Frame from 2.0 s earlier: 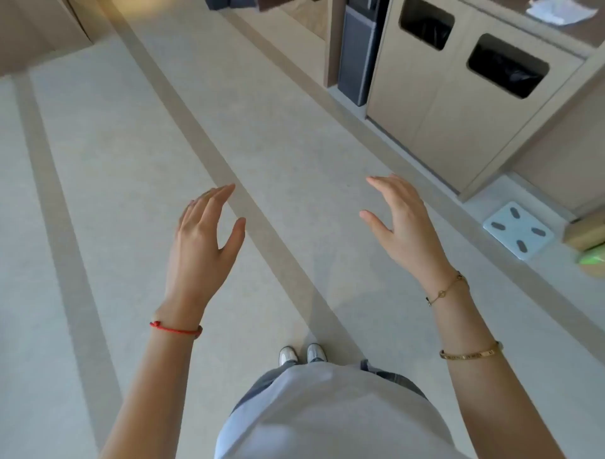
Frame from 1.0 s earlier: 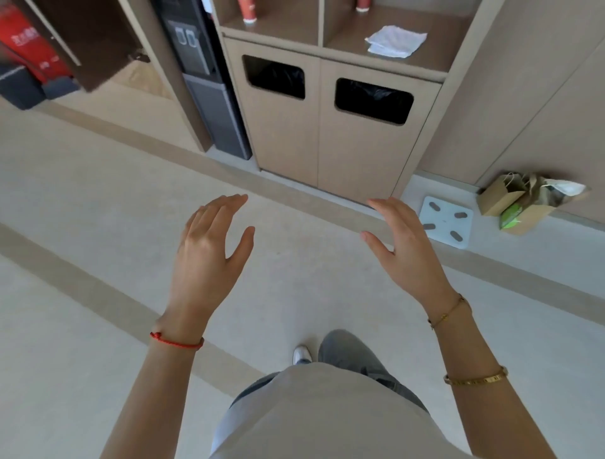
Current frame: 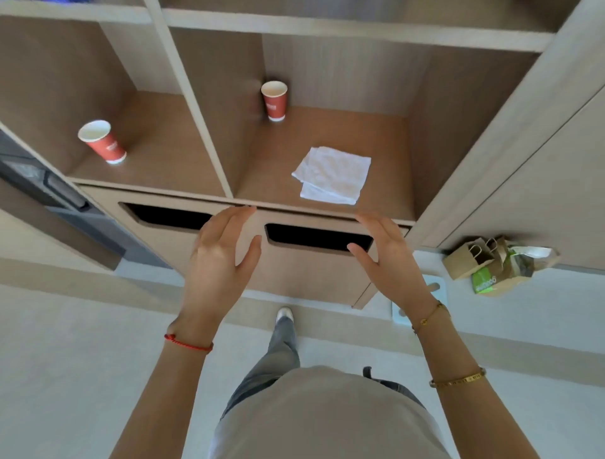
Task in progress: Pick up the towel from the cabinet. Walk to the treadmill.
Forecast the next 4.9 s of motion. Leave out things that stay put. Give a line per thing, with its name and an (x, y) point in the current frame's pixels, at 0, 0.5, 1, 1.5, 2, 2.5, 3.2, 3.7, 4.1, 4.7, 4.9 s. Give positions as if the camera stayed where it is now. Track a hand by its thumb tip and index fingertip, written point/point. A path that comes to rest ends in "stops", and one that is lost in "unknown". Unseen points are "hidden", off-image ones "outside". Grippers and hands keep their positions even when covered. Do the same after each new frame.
white towel: (333, 175) (333, 175) (328, 172) (325, 178) (361, 210) (373, 375) outside hidden hidden hidden hidden
left hand: (254, 239)/(249, 211) (277, 179)/(277, 164) (281, 194)/(280, 183) (284, 191)/(284, 181) (297, 198)/(302, 188) (325, 281)/(340, 274) outside unknown
right hand: (352, 244)/(357, 216) (329, 177)/(343, 157) (319, 184)/(335, 163) (331, 187)/(335, 176) (364, 226)/(376, 215) (362, 388)/(386, 394) outside unknown

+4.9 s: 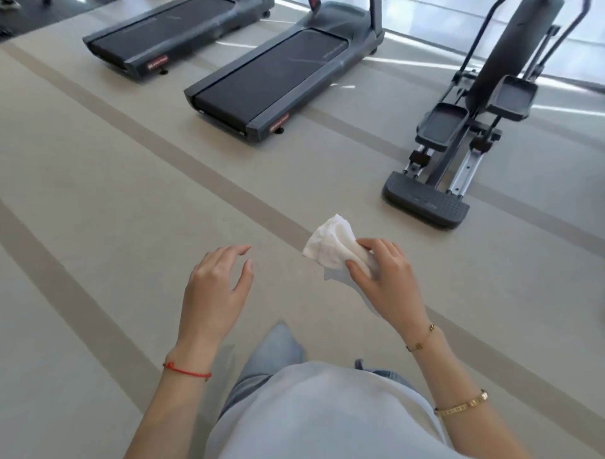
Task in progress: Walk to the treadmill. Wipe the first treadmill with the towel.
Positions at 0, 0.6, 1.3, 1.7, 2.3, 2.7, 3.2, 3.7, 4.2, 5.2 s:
white towel: (339, 251) (317, 86) (344, 8) outside outside outside outside outside stops
left hand: (244, 264)/(246, 251) (251, 80)/(252, 74) outside outside outside outside outside outside stops
right hand: (350, 263)/(358, 248) (324, 92)/(331, 87) (348, 10)/(353, 7) outside outside outside outside outside outside outside

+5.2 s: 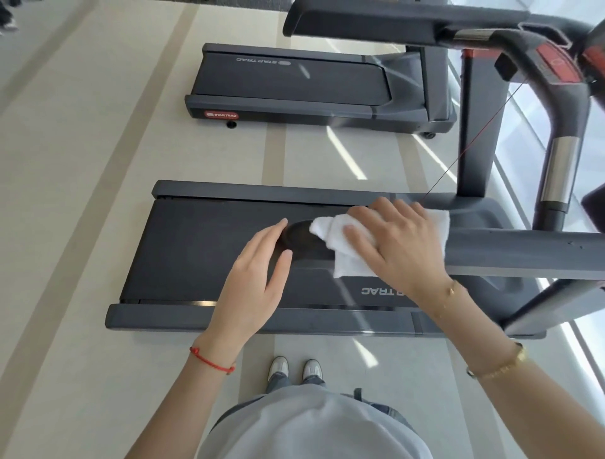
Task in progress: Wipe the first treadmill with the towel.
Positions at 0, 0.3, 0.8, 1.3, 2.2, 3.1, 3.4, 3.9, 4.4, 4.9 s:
white towel: (371, 242) (356, 239) (388, 240) (386, 238) (471, 240) (488, 247) (490, 245) (494, 244) (508, 245) (517, 246)
left hand: (285, 250)/(285, 221) (285, 252)/(286, 223) (286, 250)/(286, 221) (285, 250)/(286, 221) (350, 226)/(353, 222) (395, 220)/(394, 225) stops
right hand: (354, 220)/(358, 222) (340, 230)/(344, 215) (369, 228)/(374, 213) (359, 238)/(367, 209) (466, 220)/(457, 233) (479, 222)/(470, 231) (481, 246)/(470, 224) (485, 236)/(475, 224) (496, 232)/(485, 225) (508, 223)/(500, 229)

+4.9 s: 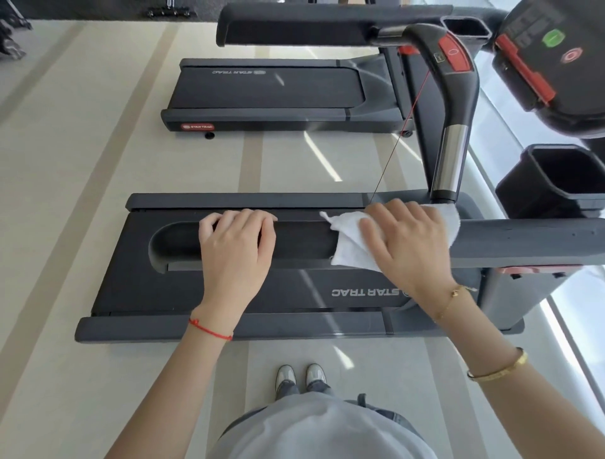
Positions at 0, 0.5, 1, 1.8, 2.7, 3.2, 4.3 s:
white towel: (389, 236) (393, 233) (436, 235) (549, 233) (508, 234) (509, 232) (521, 232)
left hand: (260, 216)/(269, 223) (259, 217)/(268, 223) (337, 223)/(337, 224) (476, 222)/(468, 225) (438, 219)/(427, 226) stops
right hand: (374, 212)/(379, 220) (379, 213)/(380, 219) (414, 234)/(421, 213) (533, 250)/(530, 214) (492, 236)/(481, 212) (503, 214)/(497, 225) (507, 234)/(493, 214)

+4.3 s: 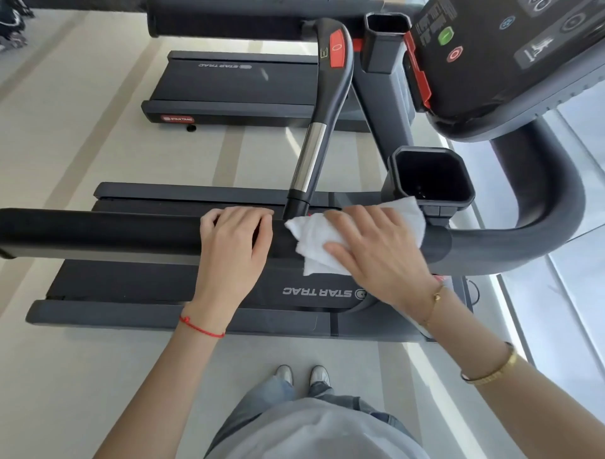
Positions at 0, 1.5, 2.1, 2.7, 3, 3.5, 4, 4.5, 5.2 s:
white towel: (354, 235) (95, 229) (95, 227) (150, 227) (223, 233) (385, 237) (482, 152) (426, 170) (411, 171)
left hand: (261, 217)/(267, 218) (5, 207)/(32, 207) (5, 207)/(32, 208) (68, 205)/(89, 215) (134, 208)/(155, 215) (311, 217)/(316, 224) (386, 180)/(383, 185) (397, 171)/(380, 164) (401, 174)/(389, 170)
right hand: (328, 235)/(337, 214) (56, 218)/(100, 202) (72, 205)/(101, 215) (118, 220)/(147, 205) (200, 237)/(218, 206) (369, 246)/(375, 217) (504, 138)/(491, 121) (434, 167)/(423, 141) (409, 159)/(395, 144)

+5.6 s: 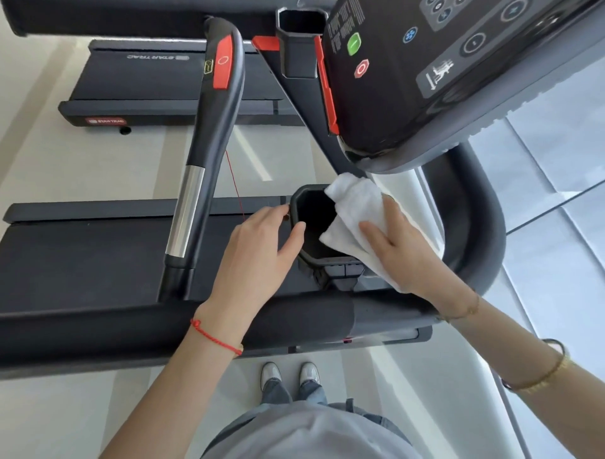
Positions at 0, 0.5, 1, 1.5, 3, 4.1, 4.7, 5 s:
white towel: (362, 223) (359, 213) (352, 212) (329, 207) (364, 219) (323, 211) (317, 210) (348, 208)
left hand: (301, 223)/(293, 205) (300, 221)/(294, 204) (301, 221)/(293, 202) (301, 221)/(295, 210) (300, 222)/(292, 193) (300, 224)/(294, 206) (301, 225)/(292, 221) (300, 222)/(291, 192)
right hand: (362, 223)/(370, 196) (353, 211)/(365, 205) (353, 211)/(351, 176) (338, 199)/(317, 173) (350, 220)/(353, 199) (335, 212)/(304, 176) (325, 202)/(287, 172) (347, 224)/(342, 173)

